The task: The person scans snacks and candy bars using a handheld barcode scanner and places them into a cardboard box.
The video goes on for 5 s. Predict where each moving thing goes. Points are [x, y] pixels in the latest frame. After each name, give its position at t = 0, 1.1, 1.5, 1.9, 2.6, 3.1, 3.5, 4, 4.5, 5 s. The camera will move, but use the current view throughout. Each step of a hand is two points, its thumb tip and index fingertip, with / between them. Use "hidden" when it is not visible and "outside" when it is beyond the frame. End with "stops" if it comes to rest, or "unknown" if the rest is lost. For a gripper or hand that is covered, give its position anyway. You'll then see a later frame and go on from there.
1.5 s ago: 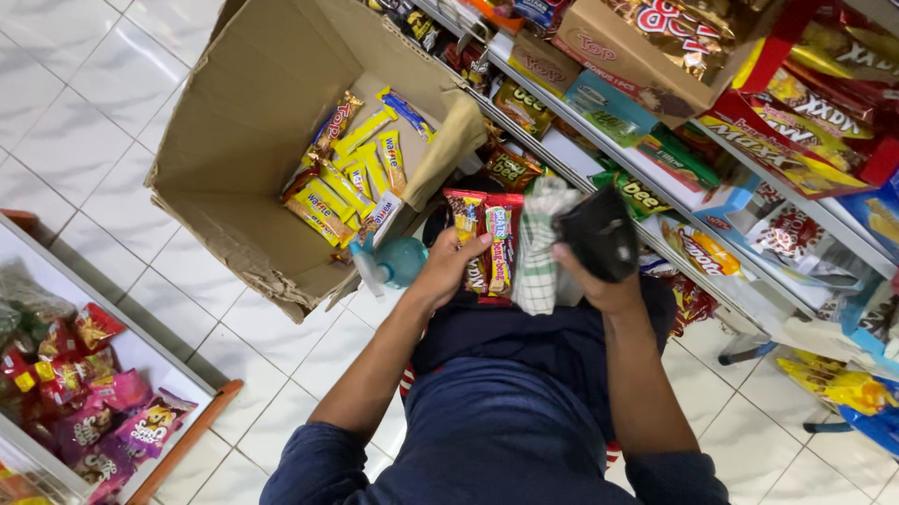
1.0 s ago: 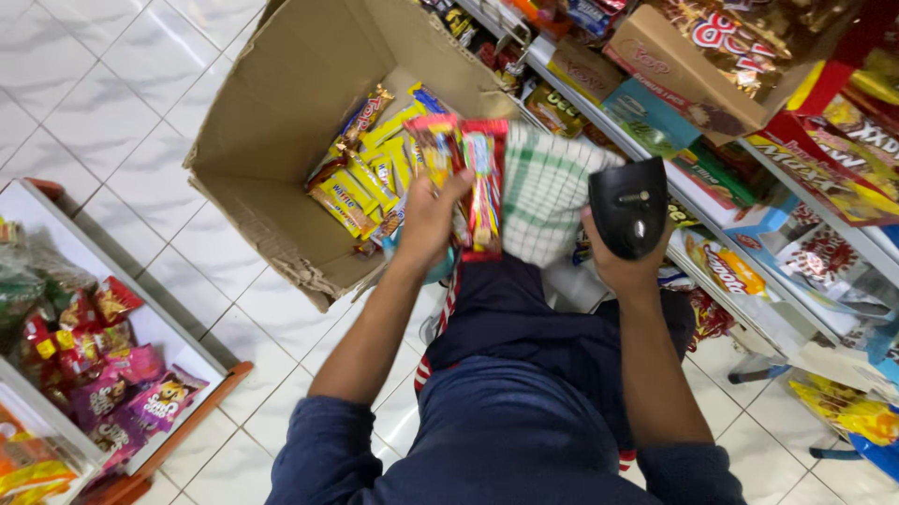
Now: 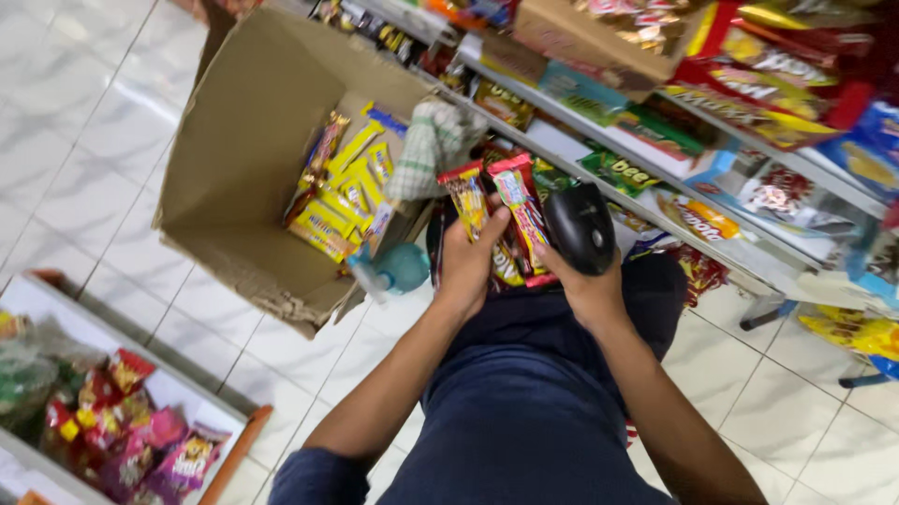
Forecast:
black handheld barcode scanner: [580, 229] [698, 302] [745, 292] [699, 320] [760, 291] [825, 344] outside outside outside outside
red Beng-Beng snack bar: [524, 217] [637, 240] [640, 243] [630, 214] [666, 239] [736, 295] [886, 330] outside outside outside
yellow and red Maxx snack bar: [476, 217] [617, 230] [611, 254] [617, 234] [646, 249] [726, 268] [882, 324] [875, 323] [879, 316] [782, 261]
left hand: [502, 213]/[504, 197] [659, 261]/[657, 249] [648, 263]/[643, 249] [653, 237]/[642, 221] [681, 262]/[675, 251] [756, 294]/[757, 278] [862, 328]/outside [859, 319]/outside [860, 321]/outside [816, 270]/[795, 246]
right hand: [538, 252]/[555, 221] [648, 304]/[677, 287] [690, 293]/[711, 280] [663, 328]/[669, 317] [707, 292]/[732, 278] [791, 358]/[821, 323] [895, 386]/outside outside outside [866, 308]/[884, 308]

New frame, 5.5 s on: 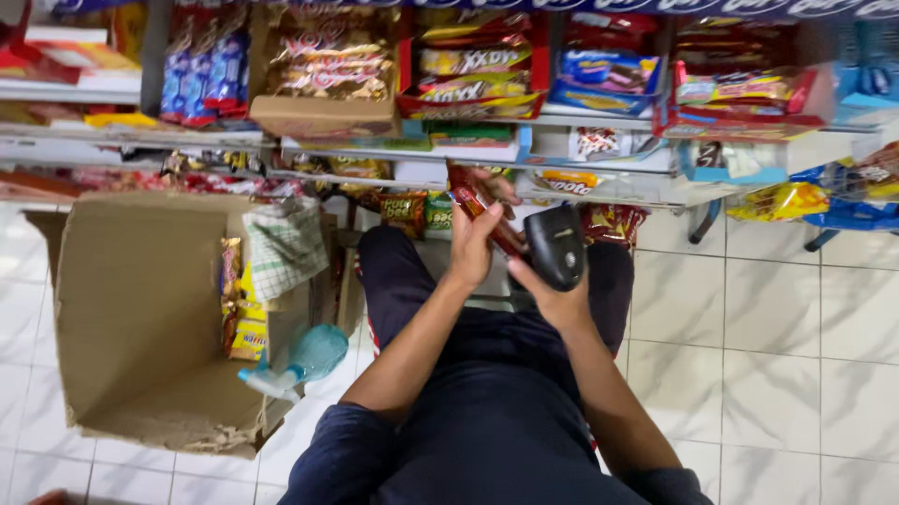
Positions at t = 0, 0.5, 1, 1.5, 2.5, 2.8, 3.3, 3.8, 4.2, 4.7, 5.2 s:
black handheld barcode scanner: [556, 247] [543, 240] [487, 257] [532, 220] [608, 187] [626, 170] [524, 92] [499, 126] [498, 117] [503, 177] [431, 235]
yellow and red Maxx snack bar: [485, 213] [465, 219] [458, 205] [466, 223] [511, 163] [521, 140] [445, 115] [426, 116] [432, 92] stops
left hand: [494, 206]/[483, 176] [426, 209]/[448, 191] [423, 215]/[447, 200] [477, 277]/[468, 240] [444, 144]/[435, 106] [445, 123]/[448, 113] [444, 173]/[445, 161] [441, 174]/[442, 164] [439, 171]/[443, 163] [447, 146]/[444, 124] [357, 258]/[353, 255]
right hand: [512, 265]/[529, 237] [513, 237]/[536, 212] [466, 283]/[472, 284] [500, 238]/[514, 210] [561, 197]/[581, 178] [570, 180]/[601, 157] [490, 131]/[514, 104] [496, 158]/[509, 117] [498, 129]/[512, 98] [491, 187]/[501, 156] [410, 258]/[417, 240]

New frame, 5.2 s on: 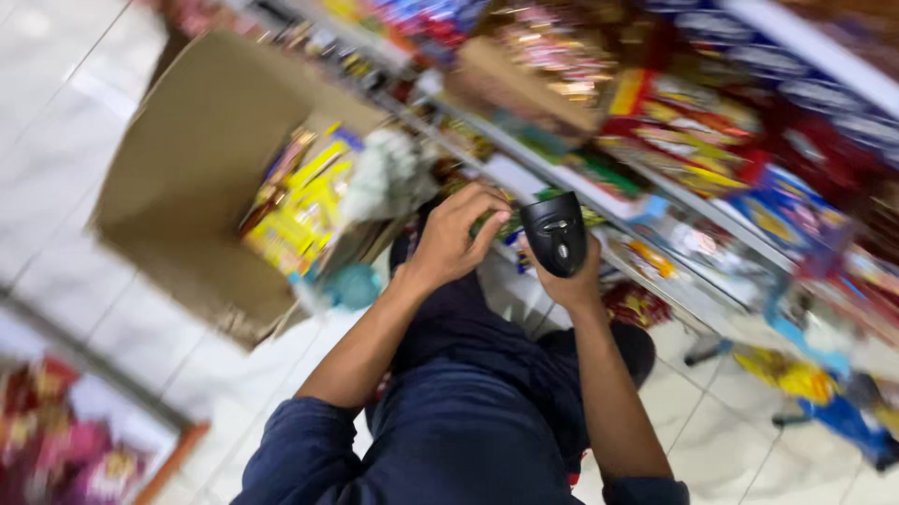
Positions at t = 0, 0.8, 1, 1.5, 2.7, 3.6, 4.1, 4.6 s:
black handheld barcode scanner: [556, 234] [208, 176] [236, 192] [269, 213] [232, 140] [230, 117] [379, 170] [403, 193]
gold Top chocolate bar: [281, 171] [281, 171] [281, 171] [281, 171] [281, 171] [349, 222] [335, 195] [335, 187]
gold Top chocolate bar: hidden hidden hidden hidden [318, 201] [326, 199] [291, 192] [280, 180]
left hand: [506, 216]/[504, 211] [228, 203]/[208, 183] [260, 217]/[252, 207] [262, 223]/[255, 217] [320, 208]/[312, 216] [333, 210]/[338, 208] [304, 196]/[314, 189] [305, 196]/[311, 187]
right hand: [522, 242]/[538, 231] [231, 196]/[205, 170] [260, 192]/[236, 185] [290, 211]/[281, 209] [243, 157]/[239, 142] [221, 144]/[239, 149] [357, 195]/[377, 164] [363, 214]/[373, 200]

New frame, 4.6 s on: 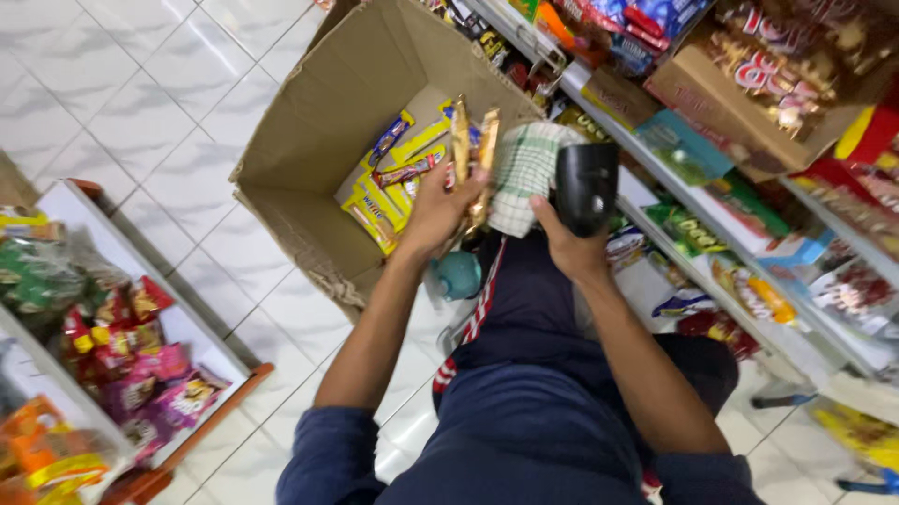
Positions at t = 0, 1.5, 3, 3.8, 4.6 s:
black handheld barcode scanner: [586, 188] [654, 275] [639, 272] [619, 248] [656, 233]
green and white checked cloth: [528, 173] [630, 247] [658, 245] [579, 281] [555, 225]
gold Top chocolate bar: [483, 166] [667, 216] [627, 201] [562, 245] [503, 219]
gold Top chocolate bar: [459, 151] [605, 207] [579, 185] [531, 220] [477, 194]
left hand: [484, 173]/[486, 164] [625, 243]/[617, 207] [598, 220]/[599, 202] [557, 258]/[547, 212] [503, 241]/[492, 216]
right hand: [536, 201]/[547, 189] [613, 269]/[635, 261] [615, 279]/[656, 246] [579, 263]/[595, 244] [614, 241]/[664, 226]

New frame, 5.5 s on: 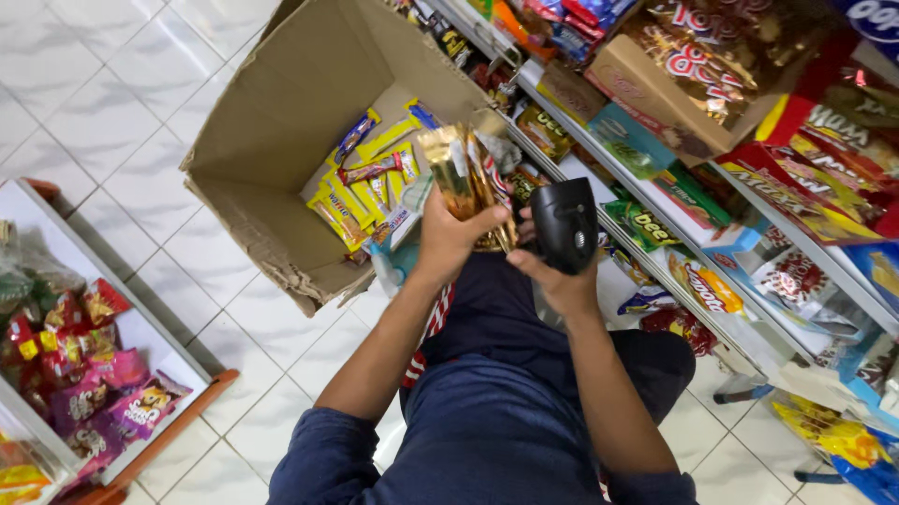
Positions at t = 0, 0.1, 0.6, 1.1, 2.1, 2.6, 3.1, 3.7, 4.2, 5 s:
black handheld barcode scanner: [565, 224] [569, 221] [585, 236] [611, 232] [579, 245] [701, 220] [787, 230] [707, 121] [645, 111] [709, 195]
gold Top chocolate bar: [487, 189] [502, 179] [530, 209] [547, 223] [572, 189] [671, 194] [745, 188] [693, 84] [712, 49] [745, 11]
gold Top chocolate bar: [451, 171] [468, 170] [475, 165] [488, 160] [478, 172] [597, 234] [670, 122] [598, 191] [593, 187] [633, 162]
left hand: [503, 207]/[484, 170] [517, 207]/[492, 168] [513, 188]/[509, 180] [521, 194]/[511, 195] [530, 191]/[527, 189] [636, 246]/[648, 229] [641, 134]/[672, 106] [583, 195]/[616, 170] [571, 191]/[607, 163] [610, 169]/[649, 135]
right hand: [510, 255]/[530, 212] [517, 244]/[537, 213] [543, 253]/[563, 222] [578, 261]/[592, 230] [546, 259]/[553, 242] [652, 235]/[661, 210] [733, 230]/[747, 210] [672, 159]/[707, 118] [655, 141]/[676, 109] [680, 201]/[728, 170]

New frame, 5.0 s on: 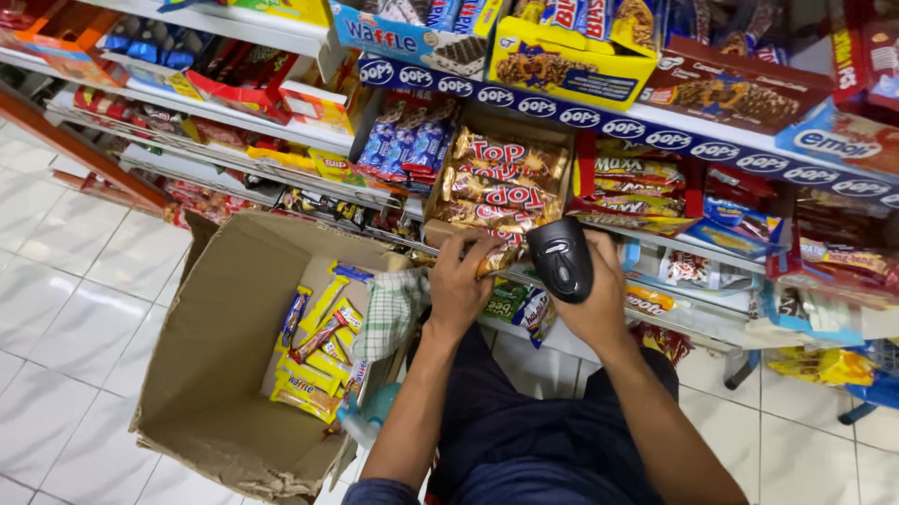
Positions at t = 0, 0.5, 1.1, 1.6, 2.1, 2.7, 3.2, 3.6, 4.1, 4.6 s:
black handheld barcode scanner: [560, 260] [562, 263] [533, 288] [525, 294] [518, 297] [483, 331] [526, 289] [548, 276] [589, 238] [563, 205]
gold Top chocolate bar: [500, 258] [463, 237] [462, 283] [480, 305] [473, 308] [463, 281] [478, 275] [494, 273] [508, 224] [512, 189]
left hand: [490, 268]/[497, 238] [494, 240]/[476, 224] [464, 284]/[487, 261] [470, 287]/[467, 281] [446, 296]/[450, 298] [421, 298]/[428, 298] [474, 315]/[473, 312] [483, 315]/[467, 297] [492, 225]/[474, 195] [520, 229]/[511, 192]
right hand: [546, 271]/[560, 238] [533, 271]/[550, 263] [495, 308]/[502, 281] [500, 322]/[508, 295] [514, 310]/[514, 281] [465, 360]/[470, 349] [497, 308]/[506, 280] [514, 304]/[521, 275] [548, 254]/[575, 226] [540, 224]/[561, 204]

